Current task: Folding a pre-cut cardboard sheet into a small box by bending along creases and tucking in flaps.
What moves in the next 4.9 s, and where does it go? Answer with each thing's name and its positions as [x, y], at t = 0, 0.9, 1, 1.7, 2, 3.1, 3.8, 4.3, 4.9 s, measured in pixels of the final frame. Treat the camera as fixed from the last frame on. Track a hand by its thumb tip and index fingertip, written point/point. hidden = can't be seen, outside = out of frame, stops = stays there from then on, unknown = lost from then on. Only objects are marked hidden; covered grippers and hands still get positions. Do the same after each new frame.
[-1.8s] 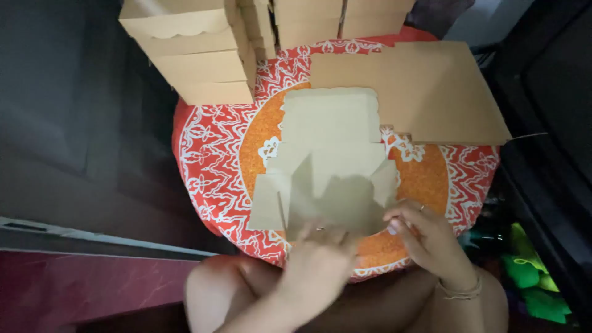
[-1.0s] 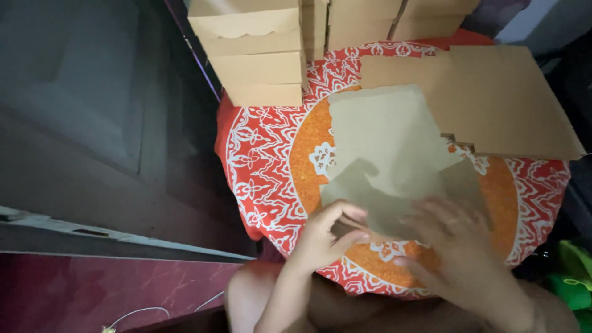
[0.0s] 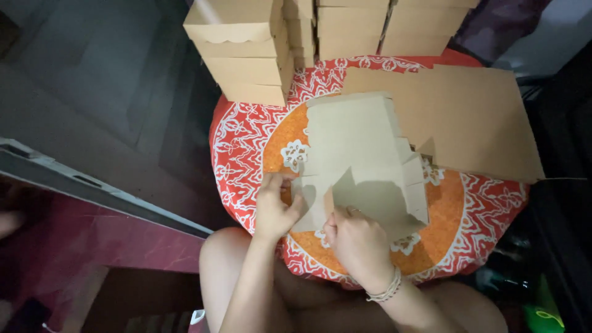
pre-cut cardboard box with scalloped lid: [359, 171] [375, 170] [375, 171] [380, 167] [378, 167] [378, 165] [376, 164] stops
left hand: [297, 195]/[295, 179] [346, 261]/[331, 232] [342, 255]/[320, 227] [364, 226]/[354, 217] [369, 227]/[356, 218] [372, 225]/[354, 221] [370, 226]/[351, 223] [371, 227]/[356, 225] [373, 232]/[367, 229]
right hand: [337, 222]/[341, 228] [383, 224]/[392, 234] [384, 225]/[391, 235] [382, 223]/[389, 233] [389, 222]/[381, 220] [385, 217]/[378, 212] [380, 218]/[375, 213] [380, 218]/[375, 214] [376, 227]/[367, 217]

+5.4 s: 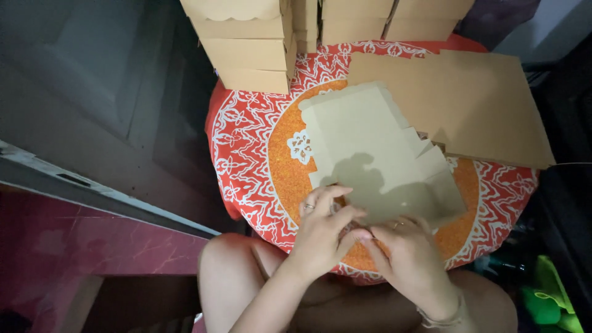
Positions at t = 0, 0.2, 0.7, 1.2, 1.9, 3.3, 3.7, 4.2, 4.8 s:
pre-cut cardboard box with scalloped lid: [377, 163] [369, 164] [369, 165] [370, 168] [371, 176] [356, 187] [354, 194] [355, 189] [364, 174]
left hand: [370, 233]/[365, 217] [363, 240]/[355, 231] [362, 251]/[347, 248] [363, 247]/[346, 243] [311, 214]/[308, 183] [338, 265]/[333, 214] [347, 266]/[343, 217] [344, 227]/[341, 230] [391, 208]/[382, 216]
right hand: [363, 236]/[369, 241] [358, 238]/[363, 245] [454, 199]/[459, 178] [446, 218]/[447, 223] [466, 211]/[456, 203] [399, 249]/[378, 243] [419, 232]/[402, 234] [406, 229]/[396, 231] [376, 223]/[385, 229]

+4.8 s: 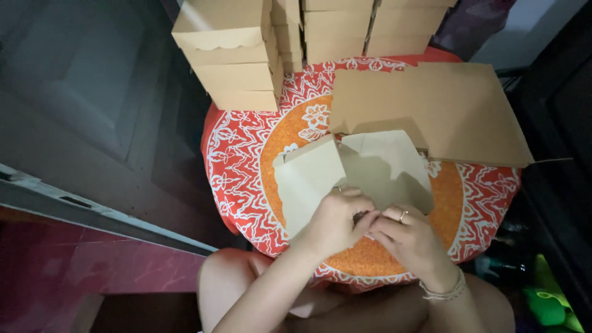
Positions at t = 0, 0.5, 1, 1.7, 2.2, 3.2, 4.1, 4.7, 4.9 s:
pre-cut cardboard box with scalloped lid: [351, 182] [347, 179] [339, 177] [336, 179] [336, 178] [334, 178] [339, 178] stops
left hand: [377, 212]/[370, 221] [365, 211]/[365, 219] [354, 204]/[354, 213] [351, 205]/[349, 215] [348, 206]/[352, 216] [348, 203]/[344, 215] [350, 212]/[354, 218] [351, 213]/[348, 216] [352, 220]/[349, 220]
right hand: [366, 228]/[375, 234] [380, 221]/[391, 237] [365, 225]/[371, 231] [362, 223]/[363, 232] [360, 218]/[370, 232] [360, 220]/[369, 233] [363, 217]/[360, 224] stops

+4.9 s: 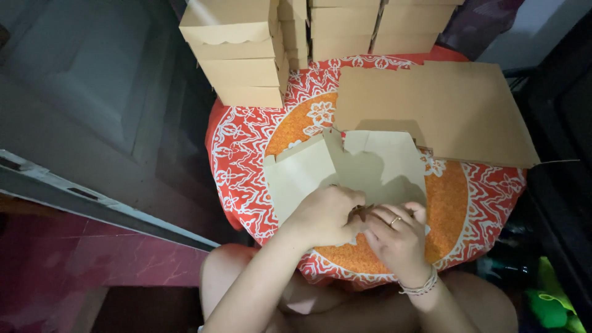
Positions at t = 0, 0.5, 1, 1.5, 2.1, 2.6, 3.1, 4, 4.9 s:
pre-cut cardboard box with scalloped lid: [345, 178] [346, 179] [346, 180] [343, 186] [344, 185] [361, 189] [379, 191] stops
left hand: [356, 217]/[353, 218] [352, 232]/[360, 207] [362, 234]/[359, 214] [356, 235]/[358, 223] [350, 224]/[355, 220] [355, 237]/[359, 231] [355, 235]/[342, 240] [347, 217]/[332, 210] [351, 208]/[341, 209]
right hand: [368, 215]/[365, 223] [373, 214]/[371, 227] [373, 211]/[373, 229] [372, 222]/[368, 229] [368, 233]/[368, 226] [374, 239]/[370, 232] [363, 228]/[365, 215] [366, 216]/[367, 214] [365, 219]/[363, 222]

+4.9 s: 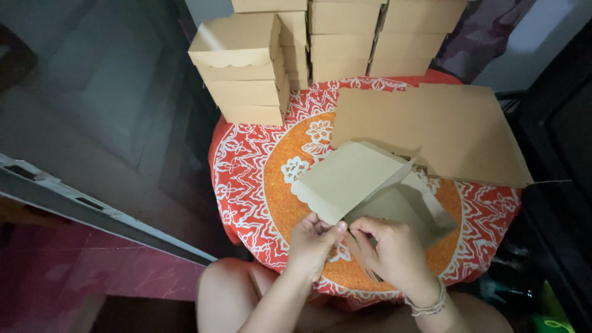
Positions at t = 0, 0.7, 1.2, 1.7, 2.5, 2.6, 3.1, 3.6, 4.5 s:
pre-cut cardboard box with scalloped lid: [371, 203] [340, 197] [339, 210] [346, 208] [348, 213] [348, 214] [349, 213] [349, 217] [338, 217]
left hand: [345, 223]/[335, 223] [297, 194]/[292, 196] [300, 197]/[282, 203] [395, 200]/[404, 189] [382, 197]/[387, 202] [375, 194]/[384, 203] [394, 213]/[377, 211] [376, 216]/[371, 215] [385, 200]/[369, 213]
right hand: [356, 233]/[354, 237] [398, 220]/[402, 192] [382, 228]/[385, 214] [391, 230]/[387, 224] [409, 240]/[408, 263] [408, 243]/[408, 265] [403, 236]/[402, 257] [405, 229]/[402, 252] [387, 225]/[387, 234]

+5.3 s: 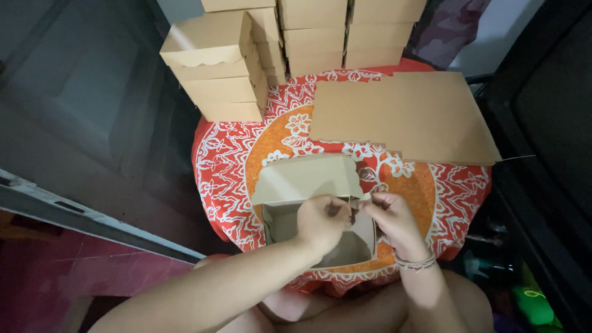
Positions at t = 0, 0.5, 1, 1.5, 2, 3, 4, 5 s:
right hand: [365, 208]/[362, 207] [358, 213]/[354, 212] [356, 213]/[354, 217] [352, 209]/[348, 211] [351, 205]/[349, 209] [354, 209]/[357, 214] [347, 205]/[349, 212] [359, 211]/[367, 224]

